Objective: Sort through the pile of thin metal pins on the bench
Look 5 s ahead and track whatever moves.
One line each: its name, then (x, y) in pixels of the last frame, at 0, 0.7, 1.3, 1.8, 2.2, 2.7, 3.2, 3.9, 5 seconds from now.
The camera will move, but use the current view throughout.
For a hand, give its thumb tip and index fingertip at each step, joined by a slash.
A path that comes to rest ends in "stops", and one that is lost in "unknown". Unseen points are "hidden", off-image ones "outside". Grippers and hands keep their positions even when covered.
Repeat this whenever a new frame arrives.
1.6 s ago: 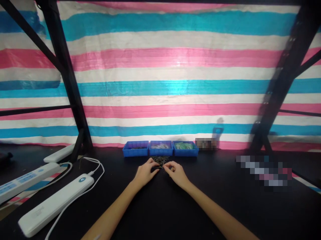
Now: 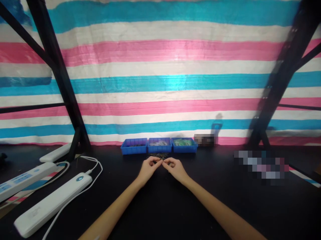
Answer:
thin metal pin: (162, 161) (159, 160) (134, 146) hidden hidden hidden hidden hidden hidden
thin metal pin: hidden hidden hidden hidden hidden (163, 166) (163, 161) (150, 152) hidden
left hand: (162, 161)/(161, 161) (160, 160)/(159, 160) (135, 147)/(133, 144) (144, 151)/(144, 148) (155, 165)/(154, 166) (164, 165)/(161, 165) (162, 161)/(160, 162) (151, 152)/(150, 151) (153, 160)/(154, 157)

